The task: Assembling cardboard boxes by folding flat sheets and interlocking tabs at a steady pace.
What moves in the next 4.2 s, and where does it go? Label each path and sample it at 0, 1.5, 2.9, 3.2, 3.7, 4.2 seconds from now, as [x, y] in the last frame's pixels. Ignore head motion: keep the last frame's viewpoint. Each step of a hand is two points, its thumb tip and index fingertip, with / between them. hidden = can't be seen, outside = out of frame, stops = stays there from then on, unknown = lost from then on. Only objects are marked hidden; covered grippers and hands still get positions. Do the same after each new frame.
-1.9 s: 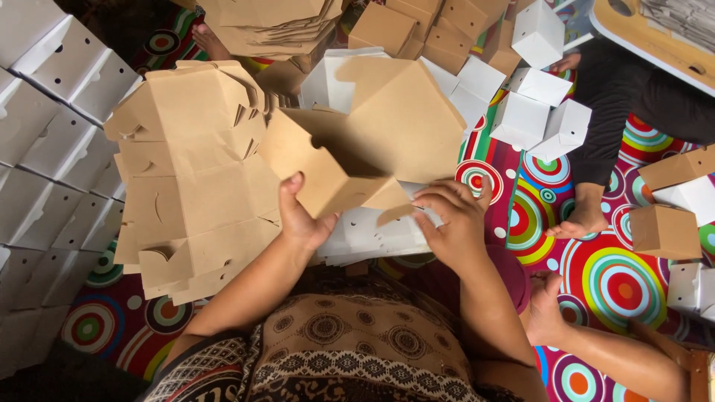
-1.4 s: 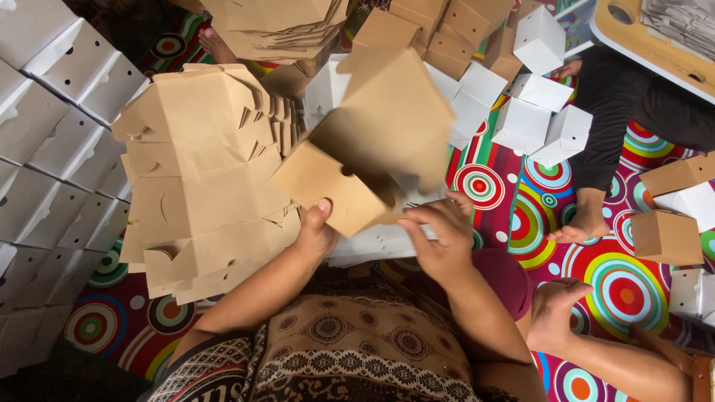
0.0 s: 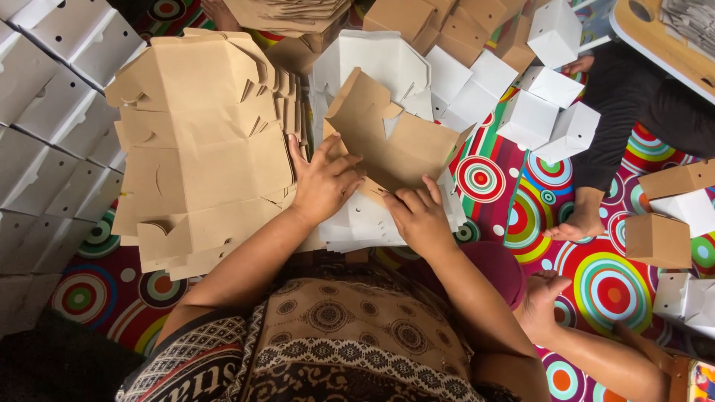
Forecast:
brown cardboard box: [385, 143] [206, 143] [200, 158] stops
white cardboard box: [446, 74] [446, 74] [488, 68] [417, 129] [397, 172] [395, 161]
left hand: [363, 176]/[361, 172] [143, 94]/[106, 58] [241, 113]/[217, 91] [351, 137]/[357, 117] [331, 165]/[353, 127] [359, 205]/[319, 124]
right hand: [392, 200]/[386, 196] [243, 234]/[251, 195] [487, 82]/[520, 61] [429, 192]/[449, 98] [439, 165]/[388, 170] [448, 167]/[439, 158]

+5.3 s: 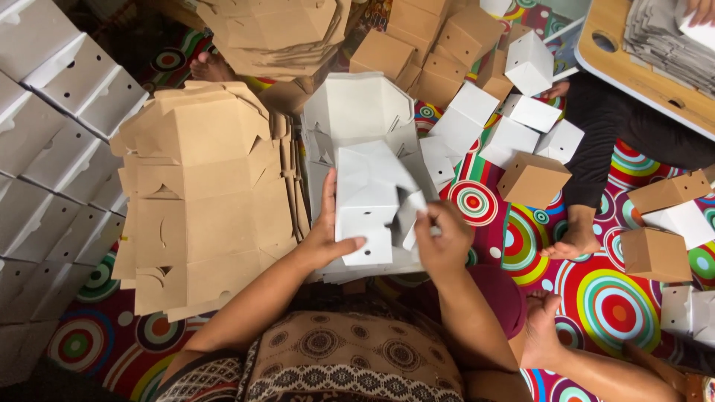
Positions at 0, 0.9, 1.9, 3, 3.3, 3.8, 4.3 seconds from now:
white cardboard box: [374, 201] [357, 185] [370, 178] [361, 154] [353, 148] [347, 155] [357, 162]
left hand: [367, 238]/[333, 167] [335, 176]/[327, 172] [326, 185]/[344, 187] [380, 240]/[317, 192] [358, 219]/[362, 189] [352, 189]/[354, 195] [343, 184]/[349, 185]
right hand: [417, 208]/[414, 211] [383, 229]/[395, 216] [393, 212]/[401, 210] [370, 190]/[371, 190] [359, 203]/[360, 209] [383, 197]/[384, 199] [425, 189]/[425, 188]

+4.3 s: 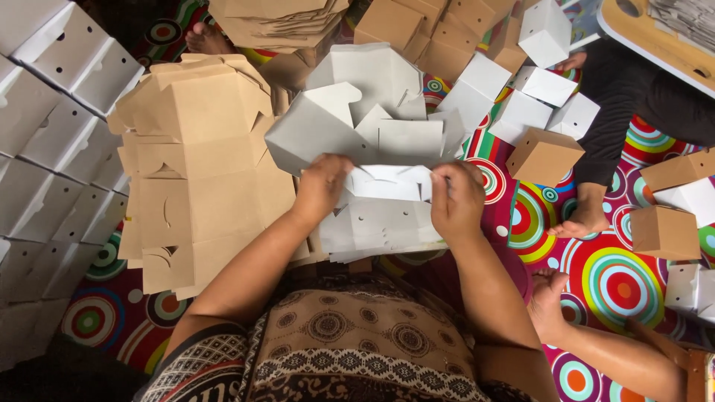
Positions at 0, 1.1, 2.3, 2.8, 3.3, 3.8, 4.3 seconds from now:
white cardboard box: [363, 145] [350, 161] [358, 222] stops
white cardboard box: [449, 131] [448, 143] [406, 158] [389, 171] [367, 152] [378, 149] [368, 137]
left hand: [347, 167]/[353, 169] [314, 120]/[285, 75] [395, 215]/[362, 100] [345, 207]/[349, 153] [354, 171]/[324, 145] [333, 158]/[354, 159] [326, 167]/[341, 156]
right hand: [433, 173]/[432, 172] [449, 157]/[462, 153] [413, 218]/[430, 205] [463, 192]/[458, 195] [400, 194]/[400, 199] [400, 187]/[406, 182] [407, 192]/[411, 182]

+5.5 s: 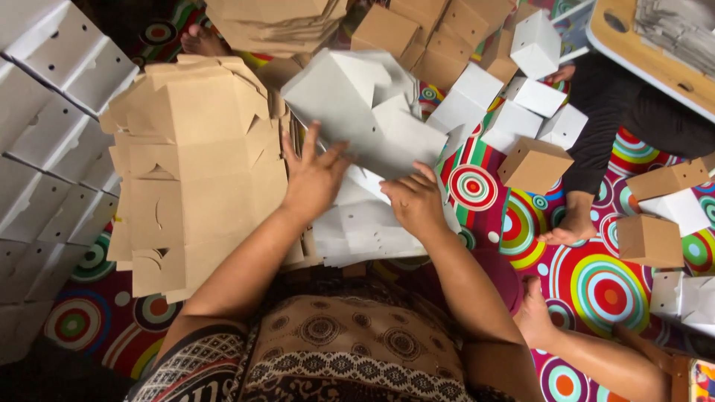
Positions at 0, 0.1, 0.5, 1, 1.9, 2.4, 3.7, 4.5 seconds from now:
white cardboard box: [363, 132] [363, 125] [371, 137] [410, 150] [367, 154] [369, 218] stops
white cardboard box: hidden hidden hidden hidden [507, 190] [487, 188] [361, 150] [361, 114]
left hand: [353, 175]/[355, 167] [351, 166]/[354, 161] [355, 175]/[354, 174] [338, 125]/[331, 126] [359, 245]/[367, 203] [365, 234]/[368, 185] [298, 148]/[327, 148] [386, 200]/[304, 149]
right hand: [381, 182]/[381, 183] [384, 180]/[383, 181] [399, 175]/[401, 182] [490, 181]/[493, 187] [461, 140]/[495, 124] [483, 175]/[511, 166] [413, 200]/[420, 204] [368, 174]/[371, 160]

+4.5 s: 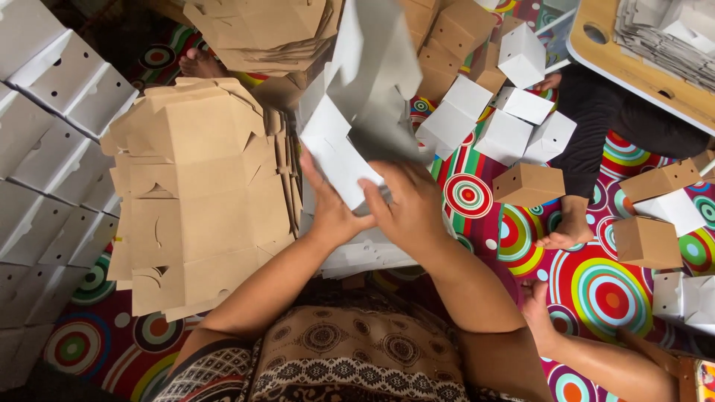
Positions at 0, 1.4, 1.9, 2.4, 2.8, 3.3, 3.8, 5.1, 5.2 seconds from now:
white cardboard box: [357, 123] [364, 149] [371, 164] [371, 158] [381, 156] [361, 146] stops
brown cardboard box: hidden [481, 214] [481, 214] [481, 214] [481, 214] [481, 214] [534, 168] [405, 179] [399, 192]
left hand: [385, 206]/[303, 158] [343, 157]/[342, 161] [364, 164]/[369, 156] [337, 128]/[334, 132] [344, 65]/[334, 58] [311, 90]/[307, 83] [361, 204]/[357, 156] [397, 265]/[365, 180] [386, 248]/[327, 148]
right hand: [366, 181]/[368, 167] [409, 192]/[422, 188] [420, 190]/[409, 191] [423, 195]/[415, 198] [352, 234]/[345, 220] [476, 174]/[499, 171] [517, 184]/[536, 170] [425, 222]/[426, 203] [436, 225]/[427, 204]

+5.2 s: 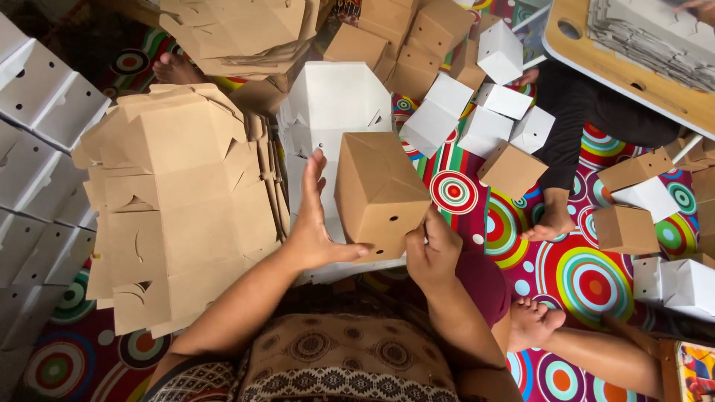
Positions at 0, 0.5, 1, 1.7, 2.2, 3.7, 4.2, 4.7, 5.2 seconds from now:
brown cardboard box: [380, 195] [356, 165] [336, 169] [332, 200] [338, 157] [205, 165] [197, 174] [170, 128] [170, 128]
brown cardboard box: [414, 70] [414, 70] [414, 70] [414, 70] [414, 70] [414, 70] [414, 70] [431, 51] [395, 15]
left hand: [372, 250]/[308, 154] [295, 191]/[321, 175] [280, 188]/[305, 169] [370, 242]/[294, 216] [344, 202]/[352, 174] [70, 94]/[74, 85] [230, 196]/[209, 157] [246, 237]/[226, 189] [234, 230]/[206, 180]
right hand: [421, 225]/[411, 205] [430, 207]/[436, 197] [385, 250]/[383, 225] [367, 241]/[382, 201] [361, 195]/[359, 200] [191, 305]/[201, 293] [277, 165]/[267, 146] [397, 49]/[389, 40] [416, 23]/[421, 7]

